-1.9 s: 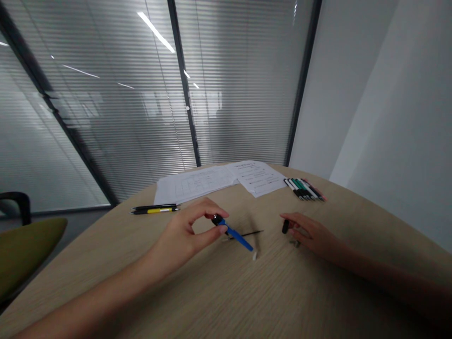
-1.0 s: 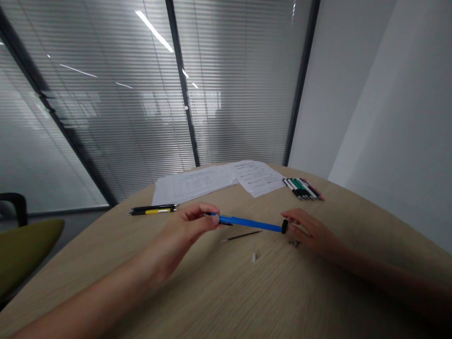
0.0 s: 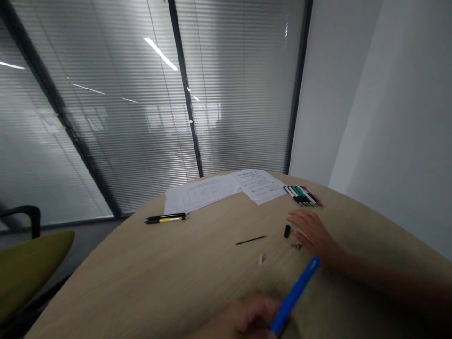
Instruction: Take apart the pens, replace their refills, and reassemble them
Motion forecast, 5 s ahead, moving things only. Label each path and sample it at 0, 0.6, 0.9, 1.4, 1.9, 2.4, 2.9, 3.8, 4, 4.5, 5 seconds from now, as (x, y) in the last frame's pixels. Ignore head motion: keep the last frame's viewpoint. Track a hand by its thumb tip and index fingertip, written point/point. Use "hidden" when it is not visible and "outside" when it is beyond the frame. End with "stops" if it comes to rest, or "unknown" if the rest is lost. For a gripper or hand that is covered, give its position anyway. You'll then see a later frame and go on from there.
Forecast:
blue pen barrel: (256, 248) (243, 259) (243, 245) (244, 263) (248, 269) (252, 275) (245, 257) (241, 265) (233, 249) (226, 247) (234, 252)
small white plastic pen part: (261, 259) (261, 259) (267, 261) (276, 265) (279, 269) (284, 272) hidden hidden hidden hidden hidden
thin pen refill: (251, 240) (251, 240) (251, 240) (251, 240) (251, 240) (251, 240) (251, 240) (248, 242) (255, 246) (278, 258) (282, 264)
right hand: (295, 231)/(285, 222) (266, 265)/(260, 256) (269, 259)/(265, 260) (278, 272)/(274, 269) (280, 273)/(279, 273) (287, 273)/(277, 269) (293, 277)/(281, 259) (264, 243)/(255, 243) (257, 239)/(257, 245) (294, 263)/(287, 265) (297, 269)/(289, 270)

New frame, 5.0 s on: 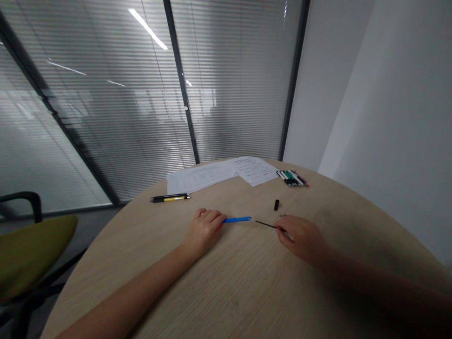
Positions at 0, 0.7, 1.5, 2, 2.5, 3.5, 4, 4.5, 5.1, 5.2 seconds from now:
blue pen barrel: (231, 220) (238, 225) (232, 224) (239, 226) (242, 228) (245, 233) (250, 239) (246, 231) (244, 228) (243, 228)
small metal spring: (283, 214) (283, 214) (283, 214) (287, 204) (278, 226) (276, 231) (277, 236) hidden hidden hidden
left hand: (222, 221)/(226, 219) (226, 226)/(231, 224) (233, 228)/(237, 228) (227, 227)/(233, 224) (229, 230)/(235, 228) (233, 234)/(239, 232) (237, 240)/(242, 237) (236, 235)/(240, 232) stops
right hand: (281, 229)/(275, 231) (282, 225)/(278, 228) (291, 214)/(286, 215) (293, 208)/(291, 210) (288, 227)/(285, 232) (284, 233)/(279, 238) (281, 238)/(274, 237) (290, 209)/(280, 200) (283, 211)/(274, 205) (285, 209)/(276, 204)

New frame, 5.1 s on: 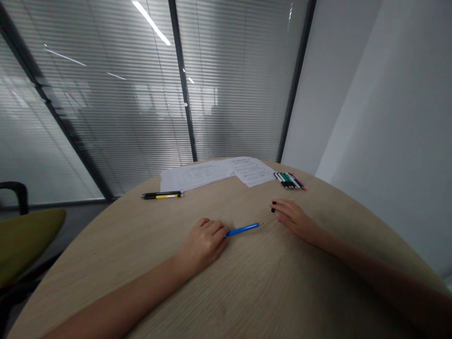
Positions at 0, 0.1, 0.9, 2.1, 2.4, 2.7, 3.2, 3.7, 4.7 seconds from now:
blue pen barrel: (237, 231) (236, 230) (240, 234) (244, 251) (239, 236) (231, 228) (232, 230) (232, 230) (239, 237)
black pen grip sleeve: (273, 206) (274, 205) (273, 226) (260, 253) (253, 231) (245, 224) (245, 228) (245, 227) (254, 232)
metal pen tip cone: (280, 219) (280, 219) (280, 219) (280, 219) (279, 219) (278, 219) (278, 219) (278, 220) (270, 227)
left hand: (225, 238)/(229, 234) (224, 238)/(229, 234) (227, 239)/(231, 236) (233, 249)/(239, 246) (230, 241)/(233, 237) (222, 233)/(226, 230) (221, 233)/(225, 231) (221, 233)/(226, 230) (230, 243)/(234, 240)
right hand: (278, 215)/(270, 208) (280, 212)/(272, 207) (282, 228)/(281, 228) (267, 257)/(261, 261) (277, 232)/(266, 213) (280, 223)/(273, 221) (284, 222)/(276, 224) (281, 221)/(276, 224) (275, 228)/(271, 230)

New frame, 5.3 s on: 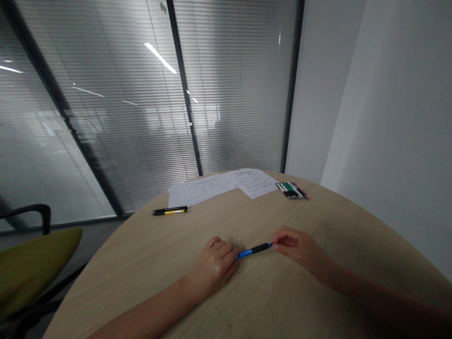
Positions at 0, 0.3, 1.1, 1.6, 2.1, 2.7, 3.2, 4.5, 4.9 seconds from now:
blue pen barrel: (246, 253) (247, 254) (251, 261) (247, 253) (249, 258) (249, 255) (251, 259) (249, 255) (251, 262)
black pen grip sleeve: (260, 249) (261, 249) (267, 260) (262, 247) (265, 254) (264, 249) (267, 255) (264, 254) (269, 266)
metal pen tip cone: (271, 245) (272, 245) (281, 259) (273, 243) (276, 251) (276, 245) (279, 253) (275, 253) (283, 270)
right hand: (273, 247)/(273, 246) (273, 250)/(269, 241) (270, 247)/(265, 250) (273, 251)/(267, 244) (273, 248)/(281, 258) (276, 249)/(271, 248) (275, 246)/(284, 265) (276, 253)/(278, 259) (266, 255)/(279, 270)

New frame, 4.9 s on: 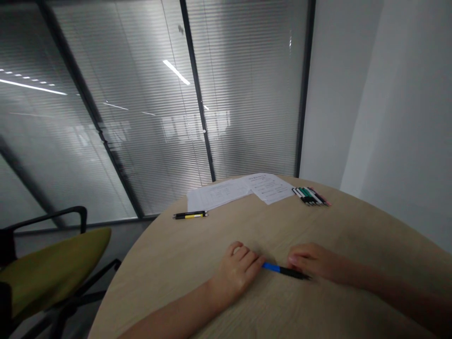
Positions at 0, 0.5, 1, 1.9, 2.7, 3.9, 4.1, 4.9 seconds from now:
blue pen barrel: (273, 267) (276, 278) (280, 246) (285, 205) (287, 204) (290, 204) (294, 198) (298, 194)
black pen grip sleeve: (291, 273) (298, 286) (292, 259) (284, 225) (285, 224) (291, 225) (299, 216) (307, 203)
metal pen tip cone: (307, 278) (314, 293) (301, 267) (284, 234) (284, 233) (291, 234) (302, 226) (312, 207)
left hand: (258, 264)/(265, 260) (259, 273)/(268, 266) (238, 250)/(247, 231) (241, 251)/(244, 241) (244, 265)/(244, 237) (245, 262)/(244, 237) unknown
right hand: (288, 261)/(301, 278) (269, 277)/(272, 288) unknown

